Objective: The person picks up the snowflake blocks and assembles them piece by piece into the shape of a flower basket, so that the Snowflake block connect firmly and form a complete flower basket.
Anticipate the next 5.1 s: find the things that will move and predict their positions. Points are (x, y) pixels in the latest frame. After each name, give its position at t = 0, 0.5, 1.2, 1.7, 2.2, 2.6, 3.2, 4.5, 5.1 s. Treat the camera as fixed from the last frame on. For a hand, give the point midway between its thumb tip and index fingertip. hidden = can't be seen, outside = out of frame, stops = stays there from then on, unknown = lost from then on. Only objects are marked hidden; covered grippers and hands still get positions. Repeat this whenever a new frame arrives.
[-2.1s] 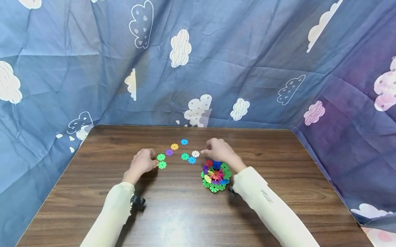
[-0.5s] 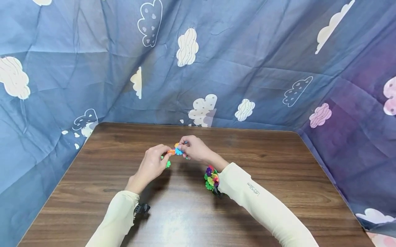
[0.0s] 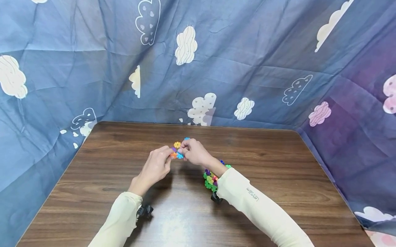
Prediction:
orange snowflake block: (174, 155) (168, 156) (162, 160) (164, 162) (161, 161) (162, 163) (162, 162) (162, 169) (163, 170)
blue snowflake block: (180, 156) (175, 157) (169, 157) (172, 159) (169, 157) (170, 159) (170, 159) hidden (166, 163)
teal snowflake block: (187, 155) (187, 155) (187, 155) (182, 152) (177, 149) (175, 154) (175, 156) (169, 157) (170, 158)
white snowflake block: (198, 152) (198, 152) (198, 152) (198, 152) (198, 152) (198, 152) (198, 152) (198, 152) (188, 149)

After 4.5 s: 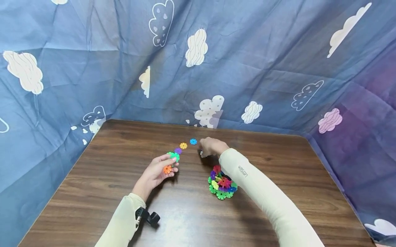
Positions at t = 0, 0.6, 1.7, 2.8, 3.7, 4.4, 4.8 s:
orange snowflake block: (168, 169) (169, 171) (167, 171) (154, 172) (158, 176) stops
blue snowflake block: hidden (172, 164) (171, 166) (152, 166) (159, 168) stops
teal snowflake block: (175, 157) (176, 159) (176, 162) (153, 160) (161, 163) stops
white snowflake block: (202, 153) (194, 151) (179, 158) (155, 152) (165, 156) (166, 156) (161, 159)
green snowflake block: hidden hidden hidden (169, 164) (171, 153) stops
left hand: (182, 158) (183, 156) (183, 158) (160, 151) (172, 156) stops

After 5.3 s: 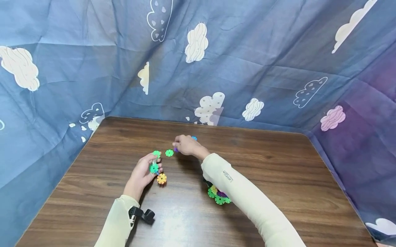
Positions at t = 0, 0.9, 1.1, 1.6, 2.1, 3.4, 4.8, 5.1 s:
orange snowflake block: (161, 178) (159, 181) (161, 180) (164, 180) (162, 183) (166, 182) (160, 191) (161, 188)
blue snowflake block: (158, 173) (157, 175) (159, 174) (160, 174) (160, 177) (160, 178) (156, 184) (157, 181)
teal snowflake block: (154, 168) (156, 169) (158, 168) (158, 170) (158, 173) (155, 174) stops
green snowflake block: (157, 154) (160, 157) (161, 156) (161, 159) stops
purple snowflake block: (176, 150) (171, 148) (167, 152) (164, 154) (166, 156) (163, 156) (166, 159) (166, 157)
right hand: (178, 146) (179, 151) (175, 153) (173, 156) (175, 158) (174, 153) stops

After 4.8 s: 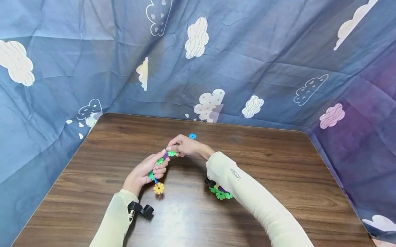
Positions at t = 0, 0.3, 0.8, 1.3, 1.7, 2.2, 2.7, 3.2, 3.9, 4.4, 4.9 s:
orange snowflake block: (159, 188) (160, 186) (163, 186) (164, 182) (170, 184) (174, 180) (173, 179) (186, 180) stops
blue snowflake block: (155, 181) (157, 179) (159, 179) (161, 177) (166, 179) (168, 177) (167, 176) (179, 179) stops
teal snowflake block: (152, 176) (153, 174) (155, 174) (156, 173) (161, 174) (162, 173) (161, 172) (173, 178) stops
white snowflake block: hidden hidden hidden (155, 166) (160, 166) (161, 166) (160, 165) (169, 173) stops
green snowflake block: (160, 161) (160, 159) (162, 158) (155, 160) (161, 159) (160, 160) (159, 159) (164, 167) stops
green snowflake block: (171, 153) (171, 151) (171, 151) (164, 149) (169, 149) (166, 150) (166, 149) (166, 155) (170, 155) stops
orange snowflake block: hidden hidden hidden (185, 149) (180, 147) (173, 145) (172, 146) (171, 149) stops
blue snowflake block: (192, 136) (192, 136) (192, 136) (192, 136) (192, 136) (192, 136) (192, 136) (192, 136) (193, 144) (193, 146) (181, 146)
left hand: (172, 155) (173, 152) (172, 152) (169, 152) (173, 150) (171, 151) (171, 150) (177, 149) (182, 149) stops
right hand: (173, 152) (175, 149) (173, 148) (184, 144) (190, 153) (181, 148) (178, 151) (194, 138) (200, 145) (199, 147) (187, 145)

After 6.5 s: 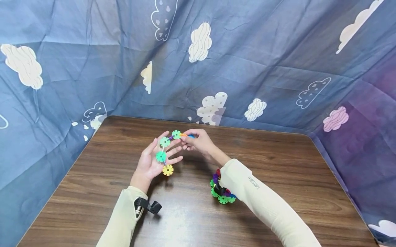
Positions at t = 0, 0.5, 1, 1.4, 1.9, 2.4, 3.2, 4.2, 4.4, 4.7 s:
orange snowflake block: (168, 169) (173, 166) (173, 159) (178, 158) (192, 157) (201, 159) (210, 170) (212, 173) stops
blue snowflake block: (164, 163) (171, 159) (172, 153) (178, 153) (193, 152) (203, 154) (213, 168) (215, 171) stops
teal snowflake block: (161, 157) (168, 153) (171, 146) (178, 146) (193, 145) (204, 147) (215, 162) (218, 167) stops
white snowflake block: (163, 149) (170, 146) (174, 140) (183, 140) (199, 141) (212, 143) (223, 161) (225, 166) stops
green snowflake block: (165, 142) (171, 139) (179, 134) (188, 135) (206, 136) (219, 139) (231, 158) (234, 164) stops
purple snowflake block: (171, 138) (178, 135) (186, 133) (196, 135) (213, 137) (226, 142) (238, 162) (240, 168) stops
green snowflake block: (176, 134) (183, 132) (192, 132) (202, 135) (219, 138) (233, 144) (245, 165) (247, 172) stops
orange snowflake block: (183, 135) (190, 134) (198, 136) (208, 141) (224, 145) (236, 153) (246, 173) (248, 180) stops
blue snowflake block: (191, 137) (197, 135) (204, 139) (211, 144) (226, 150) (238, 159) (248, 178) (249, 184) stops
left hand: (171, 135) (176, 144) (182, 152) (187, 151) (203, 154) (211, 158) (222, 168) (223, 172) stops
right hand: (187, 138) (194, 136) (204, 140) (215, 145) (230, 151) (242, 159) (252, 180) (254, 189) stops

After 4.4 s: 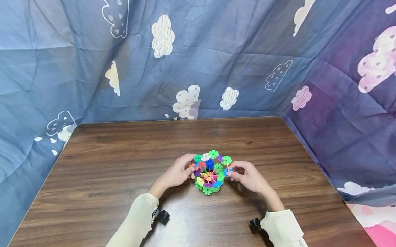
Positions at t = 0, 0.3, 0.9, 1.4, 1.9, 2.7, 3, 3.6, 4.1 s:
green snowflake block: (213, 154) (214, 155) (214, 156) (214, 160) (214, 160) (214, 162) (214, 164) stops
purple snowflake block: (220, 158) (221, 157) (221, 159) (221, 163) (221, 163) (221, 165) stops
green snowflake block: (226, 161) (227, 161) (227, 162) (228, 166) (227, 165) (227, 167) stops
left hand: (204, 163) (204, 163) (200, 171) (200, 172) (200, 172) (199, 174) (203, 169) (206, 169) (206, 173)
right hand: (234, 175) (234, 175) (230, 175) (224, 175) (222, 176) stops

